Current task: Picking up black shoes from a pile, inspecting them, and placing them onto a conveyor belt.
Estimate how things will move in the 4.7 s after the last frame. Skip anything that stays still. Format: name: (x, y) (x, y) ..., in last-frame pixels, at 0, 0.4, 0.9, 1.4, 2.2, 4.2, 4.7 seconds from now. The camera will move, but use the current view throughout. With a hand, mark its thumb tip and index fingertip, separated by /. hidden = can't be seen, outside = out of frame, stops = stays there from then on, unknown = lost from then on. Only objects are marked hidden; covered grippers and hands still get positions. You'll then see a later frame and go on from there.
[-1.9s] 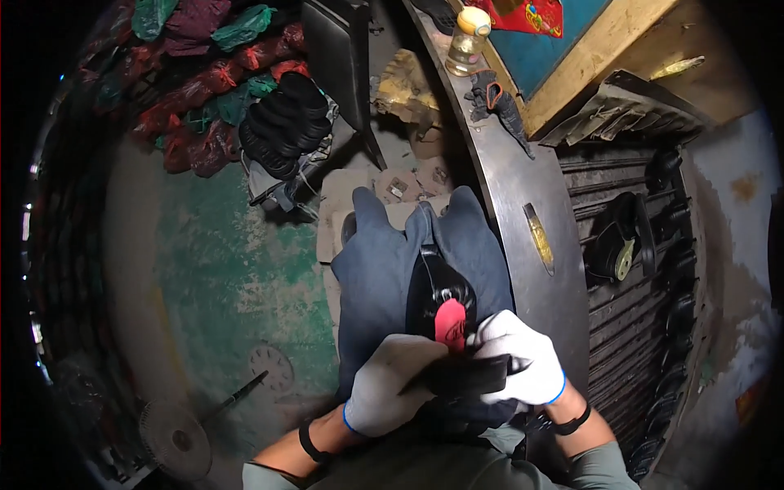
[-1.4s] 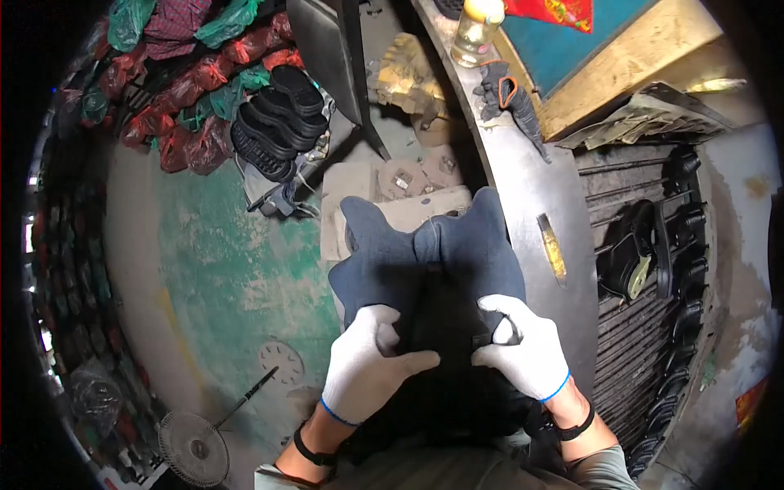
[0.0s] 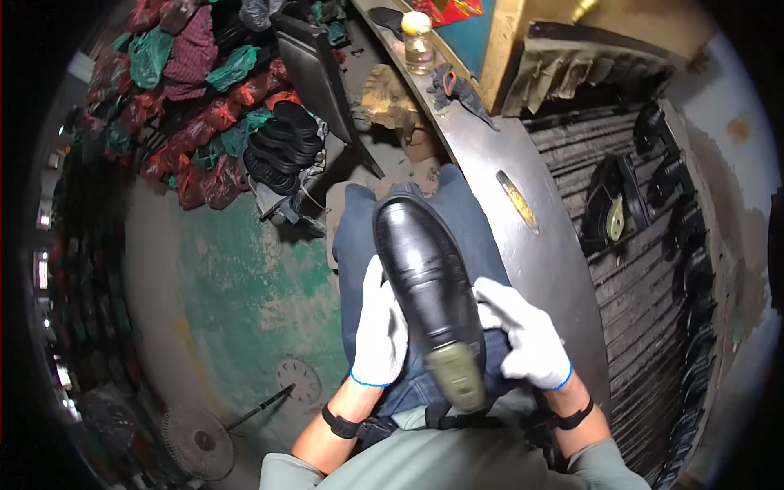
black leather shoe on a green last: (429, 294) (393, 330) (436, 308) (557, 326) (666, 318) (666, 318) hidden
black leather shoe on a green last: (605, 206) (605, 206) (605, 206) (605, 206) (612, 207) (411, 293) (398, 258)
black rubber sole: (633, 194) (633, 194) (633, 194) (633, 194) (572, 244) hidden hidden
left hand: (384, 286)/(401, 260) (331, 294)/(367, 270) (385, 286)/(394, 261) (521, 219)/(531, 223) (537, 346)/(549, 334) (345, 233)/(415, 175) (369, 259)/(408, 151)
right hand: (495, 330)/(481, 280) (463, 392)/(432, 326) (437, 401)/(464, 285) (553, 404)/(553, 305) (591, 239)/(614, 223) (445, 390)/(475, 287) (429, 352)/(448, 262)

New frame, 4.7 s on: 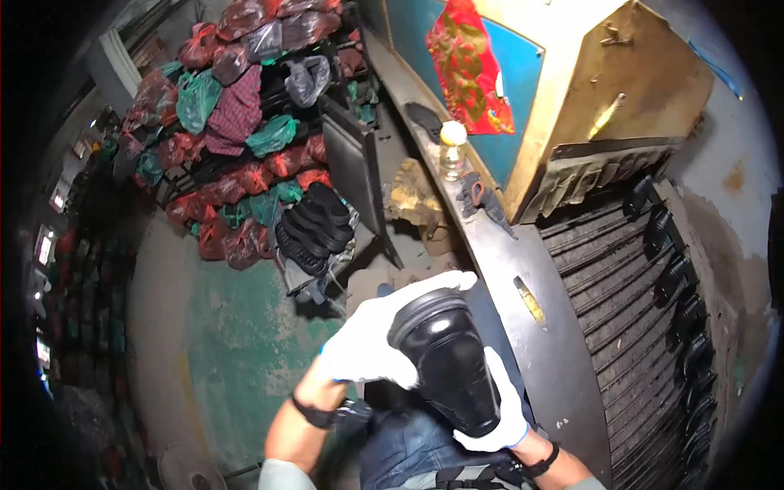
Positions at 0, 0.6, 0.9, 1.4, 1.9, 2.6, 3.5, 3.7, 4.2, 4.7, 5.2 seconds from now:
black leather shoe on a green last: (451, 361) (446, 385) (447, 385) (425, 354) (436, 348) (460, 403) (415, 393) (418, 392) (458, 398) (452, 389) (503, 399)
black rubber sole: hidden (450, 393) (432, 453) (441, 397) (436, 359) (422, 394) (450, 392) (452, 391) hidden hidden hidden
left hand: (443, 366)/(459, 277) (456, 458)/(480, 441) (464, 459)/(483, 442) (441, 432)/(443, 401) (433, 391)/(405, 363) (447, 486)/(477, 454) (409, 396)/(439, 390) (410, 402)/(439, 399) (432, 398)/(422, 353) (406, 339)/(421, 318) (463, 324)/(476, 325)
right hand: (454, 431)/(476, 360) (464, 363)/(448, 343) outside/(454, 477) (473, 440)/(460, 404) (470, 391)/(479, 346) (522, 396)/(482, 398) (480, 383)/(467, 365) (474, 381)/(461, 364) (451, 403)/(464, 336) (490, 462)/(478, 378) (553, 434)/(503, 378)

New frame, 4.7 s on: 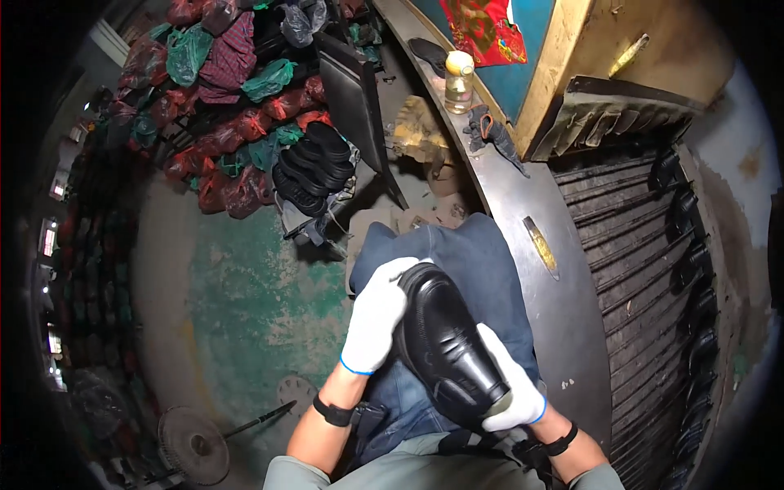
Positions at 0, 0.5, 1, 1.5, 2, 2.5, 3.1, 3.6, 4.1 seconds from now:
black leather shoe on a green last: (448, 345) (504, 362) (627, 326) (642, 328) (642, 328) (642, 328) (642, 328) hidden hidden
blue denim cloth: (459, 276) (459, 276) (459, 276) (459, 276) (417, 332) (429, 306) (406, 248) (496, 317) (451, 405)
left hand: (398, 284)/(417, 260) (464, 269)/(480, 271) (452, 243)/(471, 237) (401, 353)/(380, 315) (331, 400)/(332, 409) (341, 264)/(348, 254) (335, 181)/(342, 194) (339, 382)/(365, 379) (292, 275)/(298, 270)
right hand: (486, 433)/(480, 333) (558, 408)/(507, 335) (635, 355)/(640, 318) (547, 339)/(564, 302) (511, 374)/(526, 336) (517, 402)/(510, 319) (513, 264)/(525, 255) outside (480, 370)/(508, 342)

